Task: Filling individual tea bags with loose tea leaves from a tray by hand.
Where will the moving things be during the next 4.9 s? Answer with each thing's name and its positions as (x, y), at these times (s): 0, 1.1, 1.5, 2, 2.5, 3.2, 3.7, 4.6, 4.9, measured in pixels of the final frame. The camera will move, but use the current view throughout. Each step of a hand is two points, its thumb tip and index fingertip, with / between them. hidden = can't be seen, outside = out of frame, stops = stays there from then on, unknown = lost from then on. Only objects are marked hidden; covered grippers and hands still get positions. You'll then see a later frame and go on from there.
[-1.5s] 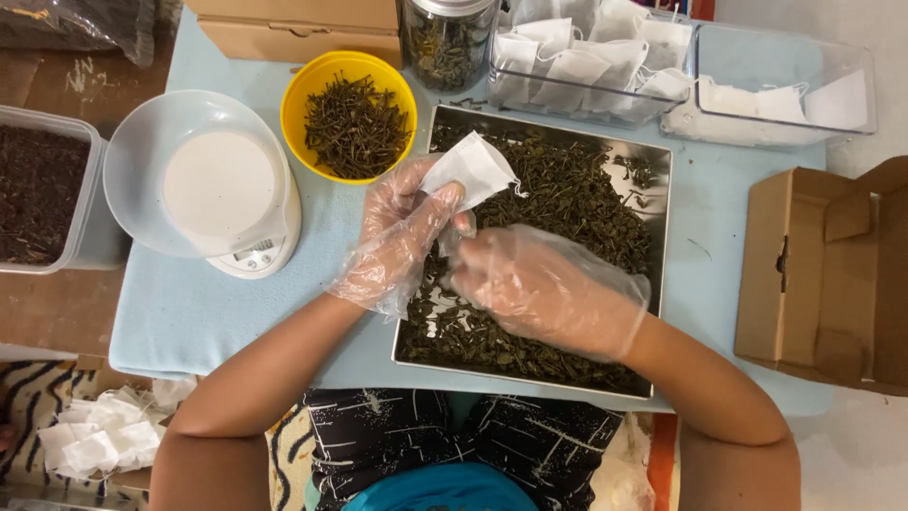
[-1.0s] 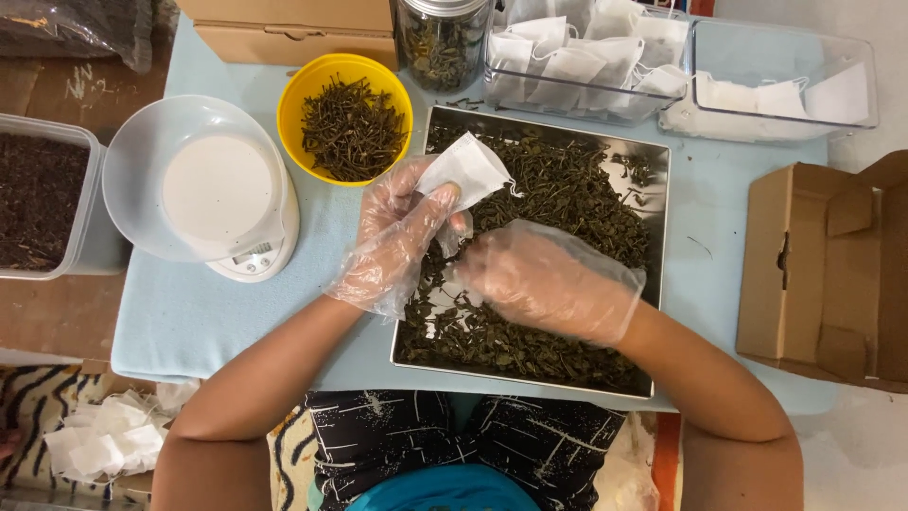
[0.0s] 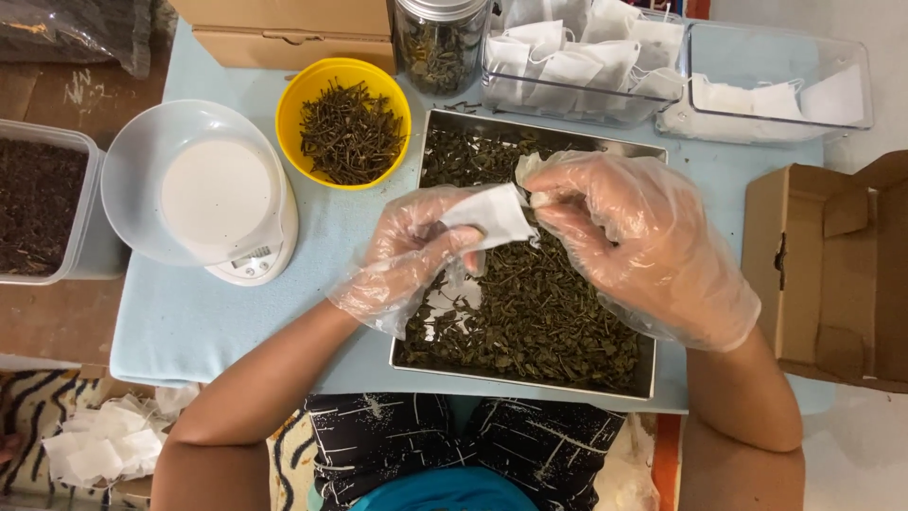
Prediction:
white drawstring tea bag: (490, 216) (479, 209) (476, 231) (471, 238) (470, 233) (464, 220) (466, 208) (459, 214) (457, 218)
left hand: (479, 236)/(500, 199) (481, 237)/(482, 207) (470, 222)/(482, 210) (466, 225)/(479, 210) (457, 230)/(463, 214) (468, 228)/(478, 201) (475, 236)/(483, 192) (475, 240)/(483, 206) (475, 239)/(487, 198)
right hand: (545, 202)/(539, 192) (518, 195)/(524, 146) (498, 214)/(498, 160) (492, 225)/(496, 178) (481, 225)/(490, 161) (487, 217)/(514, 178) (491, 207)/(524, 134) (489, 214)/(519, 151) (490, 221)/(506, 167)

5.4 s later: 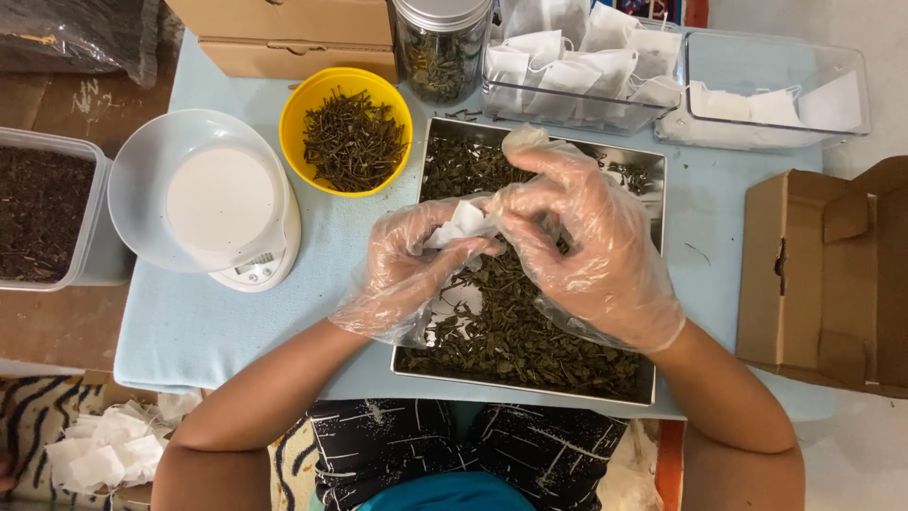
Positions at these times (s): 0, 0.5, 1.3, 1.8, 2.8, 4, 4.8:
left hand: (484, 248)/(491, 215) (485, 246)/(489, 215) (489, 260)/(502, 227) (479, 246)/(494, 216) (467, 233)/(473, 197) (464, 232)/(480, 213) (485, 246)/(484, 215)
right hand: (504, 218)/(518, 158) (526, 201)/(517, 179) (506, 220)/(510, 182) (488, 247)/(503, 172) (519, 211)/(516, 189) (491, 224)/(493, 233) (490, 209)/(508, 201)

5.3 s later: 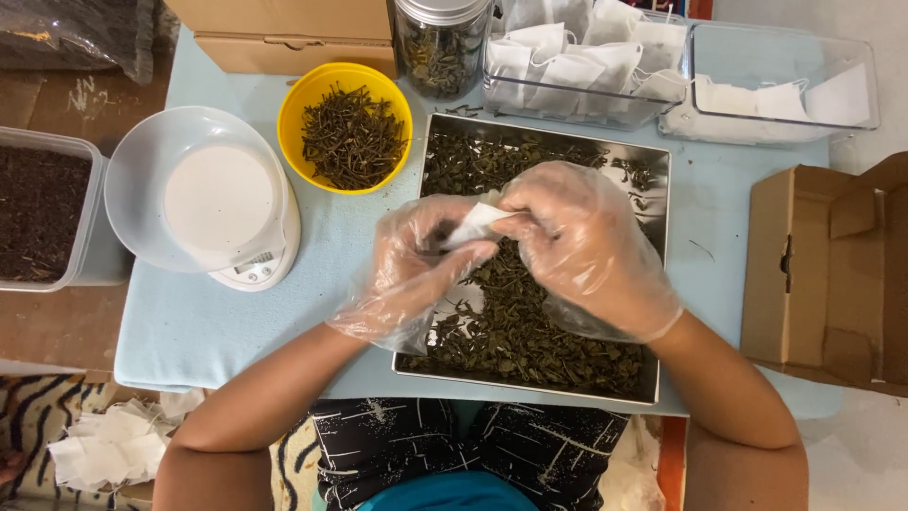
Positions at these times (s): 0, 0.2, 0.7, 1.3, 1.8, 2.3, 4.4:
white drawstring tea bag: (477, 224) (474, 228) (456, 253) (218, 194) (218, 194) (218, 194) (509, 254)
left hand: (495, 250)/(501, 218) (490, 239)/(488, 222) (469, 256)/(473, 249) (176, 173)/(164, 174) (120, 139)/(103, 159) (144, 160)/(123, 157) (415, 291)/(480, 221)
right hand: (503, 210)/(502, 207) (511, 222)/(502, 223) (497, 222)/(497, 217) (516, 205)/(517, 197) (545, 181)/(546, 183) (539, 188)/(538, 185) (512, 218)/(526, 215)

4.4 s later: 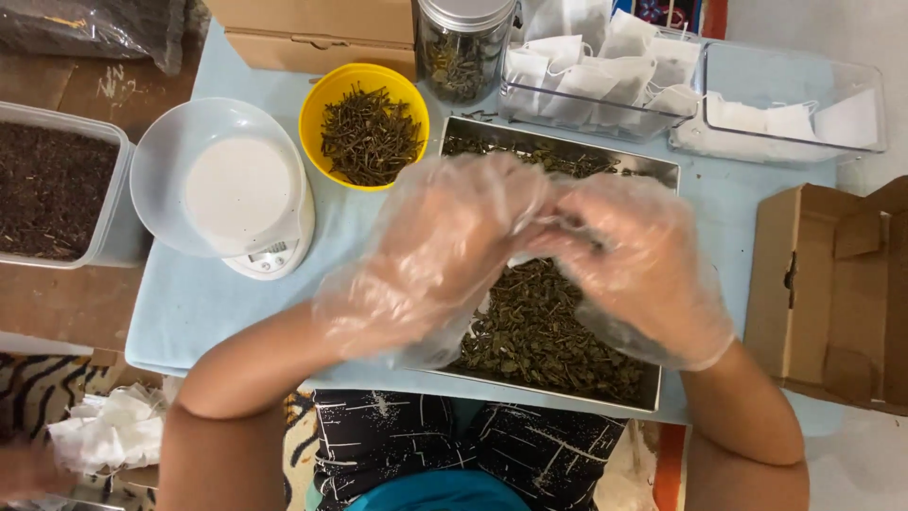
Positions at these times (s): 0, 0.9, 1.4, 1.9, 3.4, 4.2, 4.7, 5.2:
white drawstring tea bag: (522, 255) (669, 64) (677, 57) (662, 46) (692, 31) stops
white drawstring tea bag: hidden hidden hidden hidden hidden (769, 47) (628, 169) (604, 181)
left hand: (434, 283)/(499, 220) (527, 46)/(488, 80) (519, 52)/(489, 83) (513, 43)/(478, 79) (546, 85)/(510, 111) (545, 97)/(515, 113) (621, 160)/(592, 122) (585, 162)/(558, 165)
right hand: (525, 222)/(538, 220) (666, 72)/(670, 65) (701, 60)/(712, 28) (660, 87)/(668, 74) (720, 131)/(715, 120) (828, 64)/(820, 49) (701, 158)/(692, 152) (659, 153)/(660, 156)

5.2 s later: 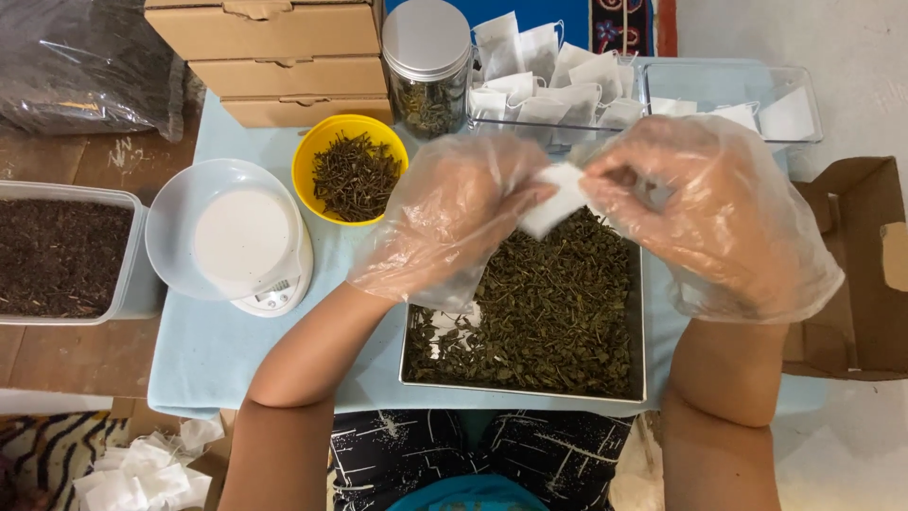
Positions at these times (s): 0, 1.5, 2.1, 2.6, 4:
white drawstring tea bag: (553, 199) (572, 139) (566, 155) (559, 155) (549, 153)
left hand: (539, 183)/(517, 187) (560, 170)/(575, 131) (531, 171)/(578, 121) (535, 177)/(567, 105) (535, 186)/(561, 100)
right hand: (587, 174)/(590, 175) (577, 160)/(580, 165) (563, 169)/(573, 168) (594, 149)/(593, 150) (587, 177)/(571, 168)

